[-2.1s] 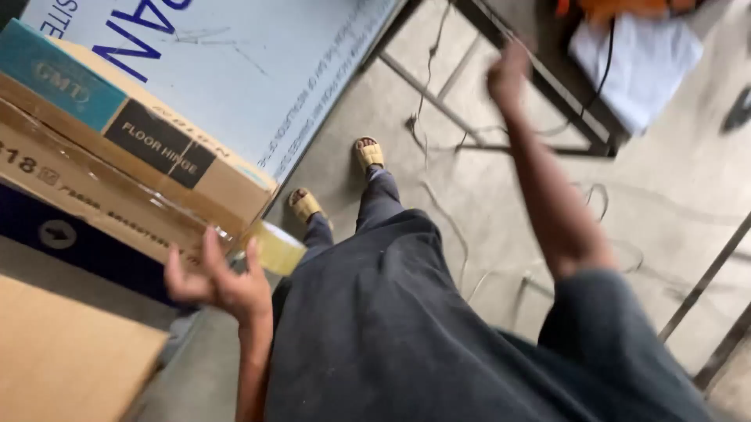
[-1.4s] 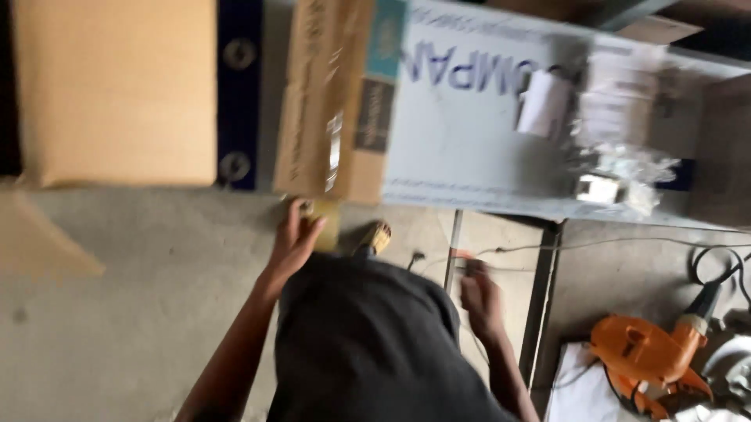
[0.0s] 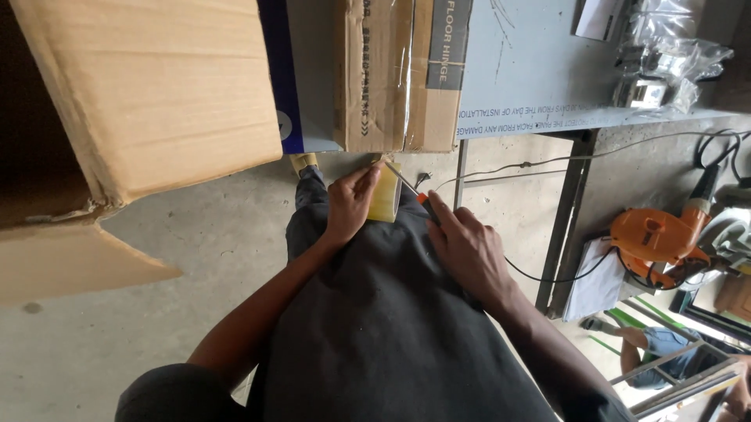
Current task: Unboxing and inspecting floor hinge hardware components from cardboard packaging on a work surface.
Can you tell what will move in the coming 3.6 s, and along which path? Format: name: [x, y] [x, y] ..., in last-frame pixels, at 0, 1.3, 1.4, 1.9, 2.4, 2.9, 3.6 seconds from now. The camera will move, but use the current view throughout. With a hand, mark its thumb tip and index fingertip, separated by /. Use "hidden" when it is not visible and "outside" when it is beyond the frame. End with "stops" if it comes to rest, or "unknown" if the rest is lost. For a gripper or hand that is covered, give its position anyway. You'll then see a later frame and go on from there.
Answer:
roll of yellowish packing tape: [383, 193] [305, 227] [316, 222] [331, 220] [288, 229] [326, 244] [536, 178]
orange and black screwdriver: [418, 195] [628, 186] [623, 194] stops
left hand: [382, 167]/[383, 162] [318, 203]/[313, 199] [331, 203]/[319, 200] [315, 205]/[321, 231] [297, 222]/[297, 218] [351, 257]/[352, 248] [578, 148]/[582, 142]
right hand: [431, 226]/[429, 195] [618, 188]/[637, 184] [610, 153]/[613, 129] [379, 160]/[394, 103] [394, 154]/[396, 117] [403, 151]/[392, 121] [527, 181]/[529, 188]

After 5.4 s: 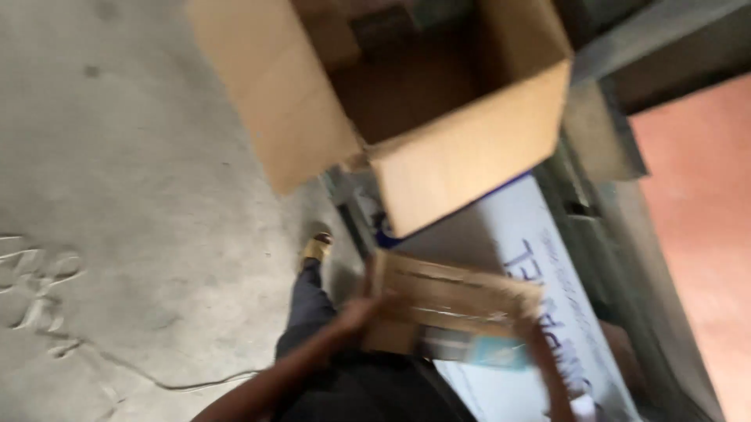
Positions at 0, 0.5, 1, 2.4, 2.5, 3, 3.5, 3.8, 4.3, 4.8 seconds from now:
brown floor hinge box with teal and black label: [452, 311] [513, 310] [431, 96] [427, 85] stops
large open cardboard carton: [405, 82] [405, 82] [405, 82] [405, 82] [405, 82] [383, 89] [407, 72] [407, 72] [401, 75] [393, 79]
left hand: [396, 302]/[380, 272] [412, 304]/[383, 215] [361, 44]/[290, 72] [350, 39]/[356, 9] [330, 97]/[345, 33] [319, 109]/[322, 82] [409, 185]/[443, 172] [478, 315]/[492, 308] [484, 318]/[481, 308] [350, 183]/[354, 166]
right hand: [538, 315]/[531, 306] [625, 352]/[626, 330] [529, 35]/[523, 52] [378, 123]/[408, 70] [376, 165]/[395, 92] [394, 135]/[411, 86] [502, 390]/[522, 404] outside outside [509, 275]/[522, 258]

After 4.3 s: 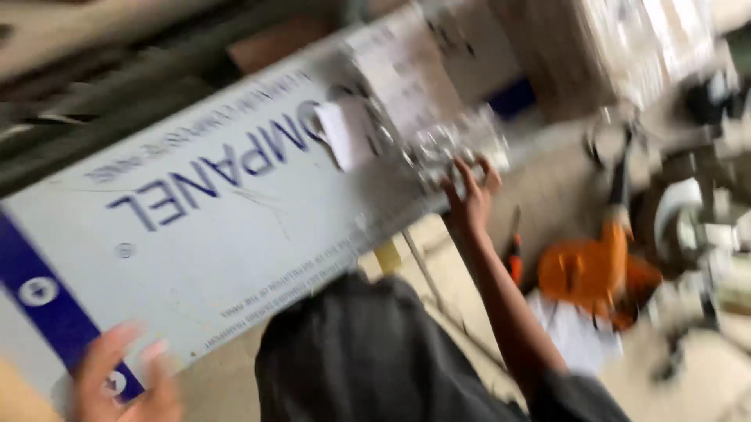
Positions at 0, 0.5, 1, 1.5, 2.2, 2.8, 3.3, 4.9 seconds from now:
small white cardboard box: hidden hidden outside outside outside outside [177, 269] [170, 253]
small white cardboard box: hidden hidden outside outside outside outside [176, 283] [175, 272]
left hand: [154, 354]/[143, 355] outside outside outside outside outside [196, 293]/[150, 258] [191, 269]/[154, 245]
right hand: [445, 186]/[458, 166] [46, 379]/[6, 375] outside outside outside outside [197, 265]/[203, 240] [478, 63]/[494, 61]

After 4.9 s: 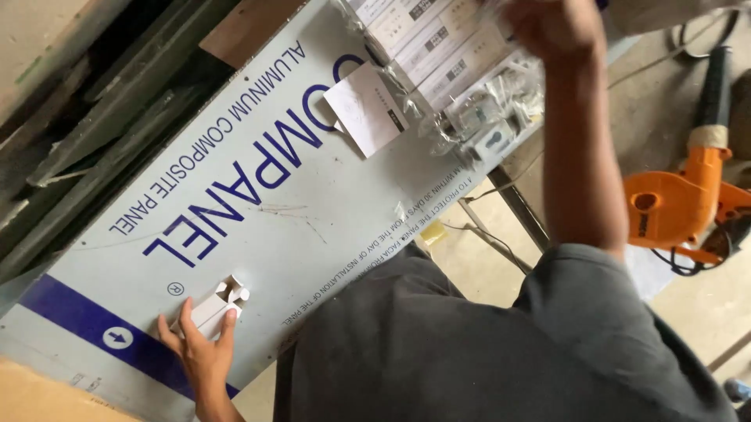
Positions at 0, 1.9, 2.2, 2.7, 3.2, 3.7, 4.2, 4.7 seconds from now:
small white cardboard box: [207, 309] hidden hidden [202, 327] [202, 327] [210, 312] [234, 404] [218, 418]
small white cardboard box: [218, 322] [206, 341] stops
metal hinge plate in clear plastic bag: hidden [252, 269] [254, 260] [255, 303] [297, 299] [318, 286] outside outside
small clear bag of screws: hidden hidden [423, 115] [300, 328] [332, 258] [341, 284] outside outside
left hand: [233, 317]/[189, 300] [261, 299]/[245, 268] [259, 294]/[247, 257] [263, 337]/[246, 293] [291, 339]/[269, 311] [229, 317]/[204, 307] [231, 417]/[239, 386] outside/[211, 412]

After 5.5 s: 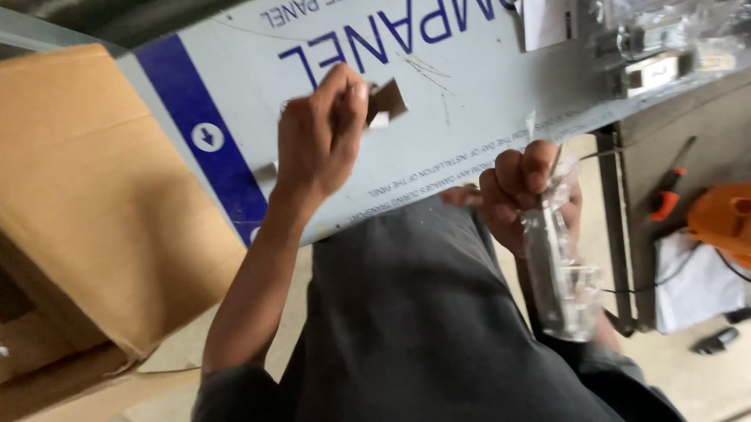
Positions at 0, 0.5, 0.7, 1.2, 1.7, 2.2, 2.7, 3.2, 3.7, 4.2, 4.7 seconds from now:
small white cardboard box: [370, 108] [420, 167] [406, 168] [413, 164] [399, 160] [385, 157] [377, 150] [346, 126] [351, 116] [352, 141] [356, 130]
metal hinge plate in clear plastic bag: [557, 267] [546, 229] [491, 156] [471, 135] [413, 146] [389, 147] hidden hidden hidden hidden hidden
small clear bag of screws: [556, 176] [550, 129] [522, 79] [533, 102] hidden hidden hidden hidden hidden hidden hidden
left hand: [366, 91]/[362, 105] [404, 157]/[415, 156] [425, 179]/[410, 157] [434, 173]/[416, 146] [424, 170]/[397, 140] [412, 168]/[389, 132] [400, 160]/[374, 126] [374, 130]/[355, 98] [372, 126]/[344, 93] [391, 150]/[351, 105] [365, 128]/[361, 112]
right hand: [550, 204]/[532, 192] [539, 169]/[525, 147] [525, 117]/[510, 100] [513, 100]/[514, 103] [417, 142]/[416, 117] [401, 151]/[392, 136] [412, 145]/[378, 137] [380, 159]/[386, 112] [378, 109]/[391, 68] [380, 94]/[375, 75] [376, 113]/[383, 93]

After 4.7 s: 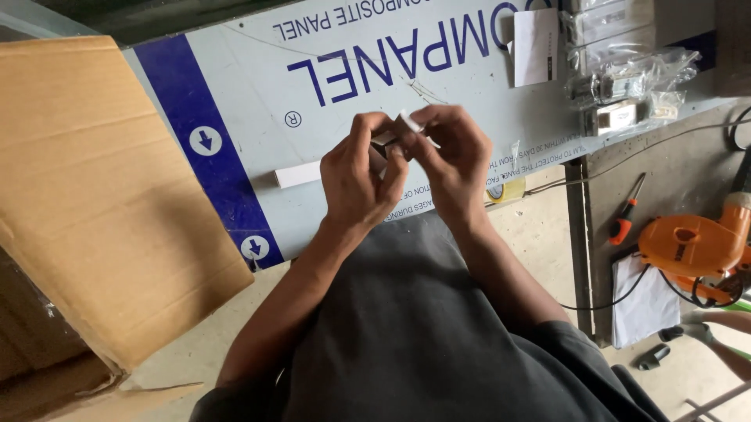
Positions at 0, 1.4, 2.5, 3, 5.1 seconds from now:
small white cardboard box: [387, 147] [403, 152] [386, 202] [372, 212] [382, 96]
small white cardboard box: [300, 175] [300, 175] [300, 175] [300, 175] [384, 191]
left hand: [398, 145]/[394, 131] [414, 157]/[411, 108] [396, 194]/[383, 169] [371, 196]/[369, 176] [382, 182]/[388, 189]
right hand: [407, 132]/[413, 116] [400, 161]/[404, 138] [387, 184]/[386, 176] [376, 196]/[377, 177] outside

